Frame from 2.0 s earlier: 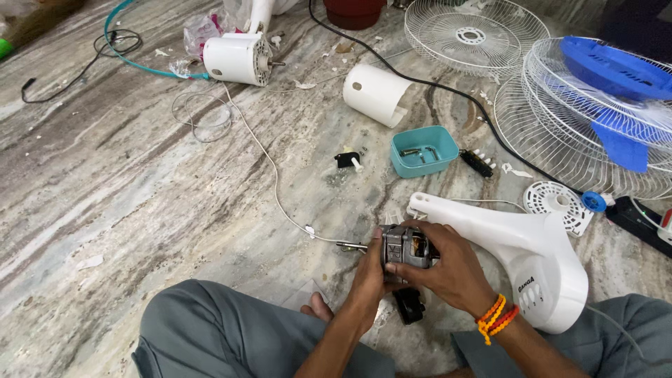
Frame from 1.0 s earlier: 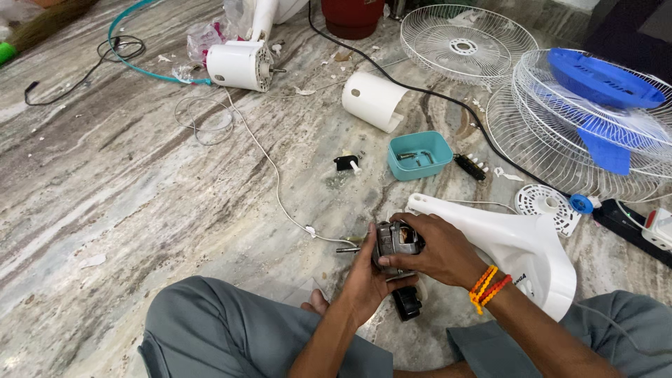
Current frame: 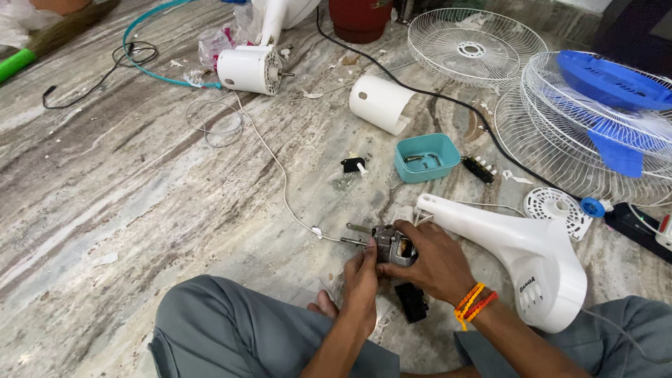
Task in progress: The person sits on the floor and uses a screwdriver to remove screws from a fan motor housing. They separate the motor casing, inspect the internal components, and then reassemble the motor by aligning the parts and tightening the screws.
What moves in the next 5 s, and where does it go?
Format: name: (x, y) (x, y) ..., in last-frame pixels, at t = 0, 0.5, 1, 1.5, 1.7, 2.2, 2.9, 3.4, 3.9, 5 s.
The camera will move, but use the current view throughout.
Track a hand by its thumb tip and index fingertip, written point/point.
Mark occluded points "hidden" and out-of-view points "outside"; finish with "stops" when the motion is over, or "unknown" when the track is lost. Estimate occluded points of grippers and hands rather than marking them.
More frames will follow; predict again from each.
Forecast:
grey metal fan motor: (393, 248) (385, 247) (386, 249) (378, 240) (377, 237) (375, 232) (376, 235) (372, 238) (370, 238) (372, 232)
yellow-handled screwdriver: hidden hidden (446, 268) (432, 256) (434, 259) (439, 266) (446, 276) stops
left hand: (368, 240)/(387, 252) (403, 257)/(370, 242) (386, 246)/(371, 236) (374, 241)/(360, 229) (368, 239)/(360, 226) (356, 232)/(366, 232) (357, 230)/(365, 222) (339, 232)/(363, 222) (334, 234)/(365, 226) (365, 233)/(362, 231)
right hand: (382, 270)/(397, 224) (391, 278)/(400, 221) (433, 240)/(422, 228) (435, 266)/(433, 249) (423, 236)/(420, 247) (398, 228)/(384, 239) (396, 238)/(388, 235) (390, 243)/(386, 236) (384, 241)/(383, 235) (454, 175)/(450, 176)

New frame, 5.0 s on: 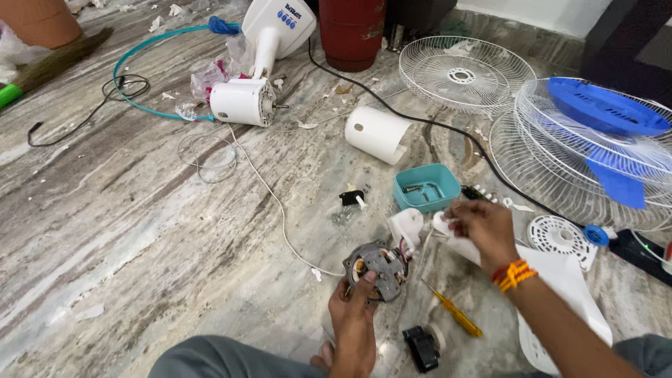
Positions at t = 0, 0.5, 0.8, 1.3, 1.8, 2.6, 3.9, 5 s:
grey metal fan motor: (376, 272) (380, 300) (382, 295) (383, 288) (377, 279) (375, 274) (371, 279) (371, 278)
small metal screw: hidden hidden hidden hidden (443, 197) (411, 255) (365, 271) hidden
left hand: (369, 274)/(365, 270) (373, 306)/(359, 300) (376, 297)/(359, 289) (378, 288)/(361, 285) (371, 278)/(363, 275) (370, 273)/(365, 268) (378, 280)/(371, 273) (378, 278)/(370, 272)
right hand: (457, 209)/(452, 210) (438, 198)/(441, 194) (438, 190)/(438, 189) (431, 199)/(436, 190) (441, 206)/(443, 199) (426, 259)/(419, 252) (372, 273)/(367, 267) (373, 275)/(370, 270)

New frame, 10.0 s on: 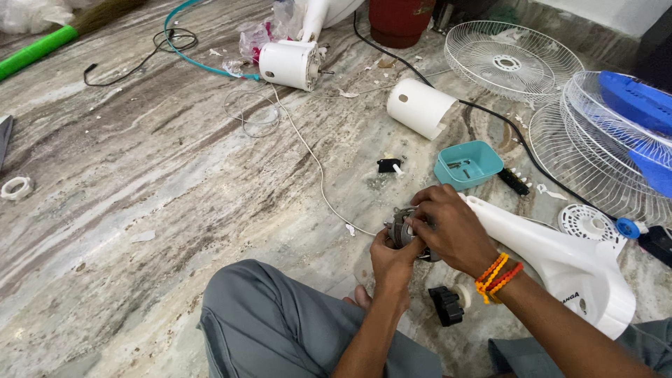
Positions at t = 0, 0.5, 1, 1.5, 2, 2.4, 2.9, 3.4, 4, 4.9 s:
yellow-handled screwdriver: (494, 297) (494, 297) (494, 297) (494, 297) (494, 297) (494, 297) (494, 297) (480, 280) (471, 268) (467, 233)
left hand: (423, 233)/(411, 229) (424, 236)/(411, 230) (424, 233)/(410, 228) (424, 234)/(412, 230) (426, 237)/(412, 230) (425, 234)/(412, 229) (427, 239)/(415, 232) (428, 234)/(414, 229) (430, 230)/(407, 224) (431, 230)/(393, 226)
right hand: (411, 224)/(418, 224) (412, 225)/(415, 222) (413, 226)/(415, 222) (414, 226)/(413, 220) (413, 226)/(414, 218) (414, 224)/(415, 220) (417, 225)/(415, 218) (415, 223)/(415, 210) (474, 279)/(482, 274) (464, 241)/(460, 227)

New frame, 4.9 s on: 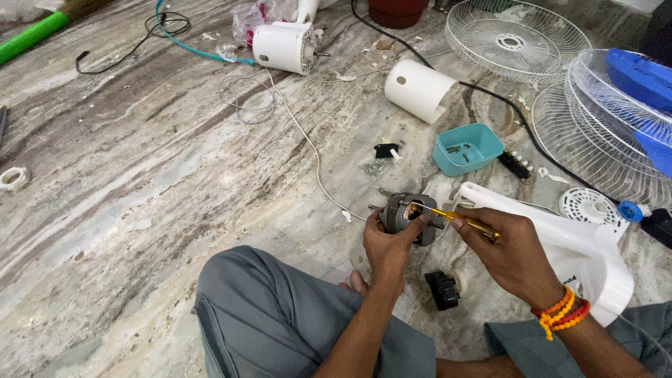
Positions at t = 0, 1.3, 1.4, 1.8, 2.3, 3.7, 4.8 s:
yellow-handled screwdriver: (458, 219) (449, 218) (450, 217) (451, 214) (449, 211) (440, 214) (431, 215)
right hand: (457, 228)/(453, 214) (444, 221)/(453, 214) (445, 221)/(457, 221) (434, 217)/(452, 218) (442, 219)/(444, 208) (436, 225)/(457, 210) (442, 222)/(456, 225)

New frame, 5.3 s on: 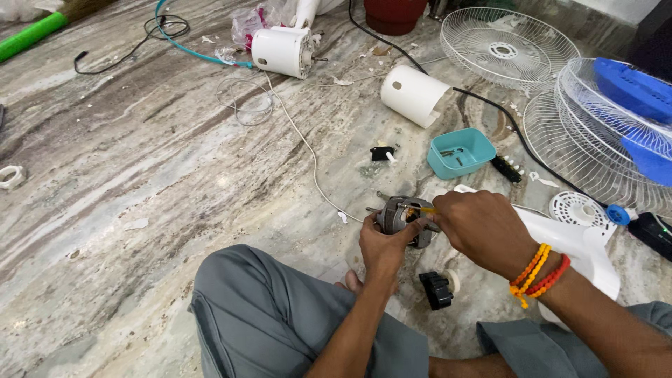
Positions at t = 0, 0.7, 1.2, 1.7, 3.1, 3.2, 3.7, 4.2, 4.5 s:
yellow-handled screwdriver: (428, 210) (430, 211) (448, 214) (433, 218) (433, 219) (433, 218) (434, 220) (443, 223) (440, 223)
right hand: (432, 220)/(450, 219) (434, 222)/(449, 218) (435, 214)/(448, 221) (438, 222)/(454, 231) (446, 237)/(447, 230) (440, 228)/(451, 236) (443, 235)/(453, 232) (447, 225)/(453, 229) (445, 235)/(455, 232)

